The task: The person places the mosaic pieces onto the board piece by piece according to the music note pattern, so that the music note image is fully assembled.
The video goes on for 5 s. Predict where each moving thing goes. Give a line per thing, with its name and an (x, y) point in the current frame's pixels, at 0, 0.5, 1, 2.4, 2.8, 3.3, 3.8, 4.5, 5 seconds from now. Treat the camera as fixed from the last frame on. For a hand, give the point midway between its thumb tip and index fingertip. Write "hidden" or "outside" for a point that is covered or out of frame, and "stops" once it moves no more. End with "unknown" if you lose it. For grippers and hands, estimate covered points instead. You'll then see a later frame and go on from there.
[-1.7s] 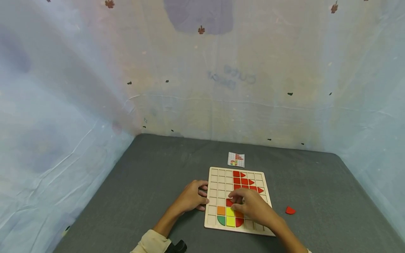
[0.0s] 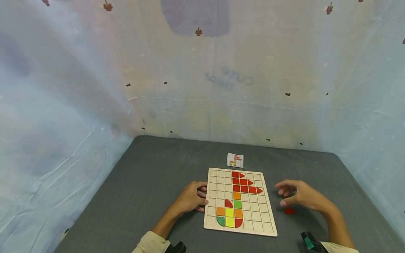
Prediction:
red quarter-circle mosaic piece: (289, 212) (288, 211) (284, 208) (282, 203) (282, 199) (271, 192) (253, 191) (230, 196) (221, 202)
right hand: (275, 197) (284, 206) (283, 208) (281, 205) (281, 202) (268, 195) (249, 194) (226, 199) (218, 202)

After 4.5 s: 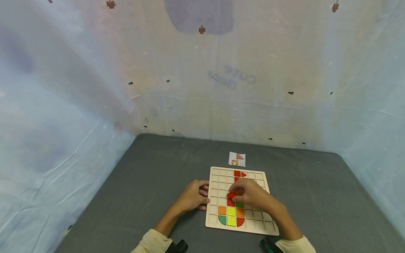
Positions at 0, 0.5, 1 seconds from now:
red quarter-circle mosaic piece: (232, 195) (223, 201) (223, 202)
right hand: (228, 198) (220, 201) (217, 203)

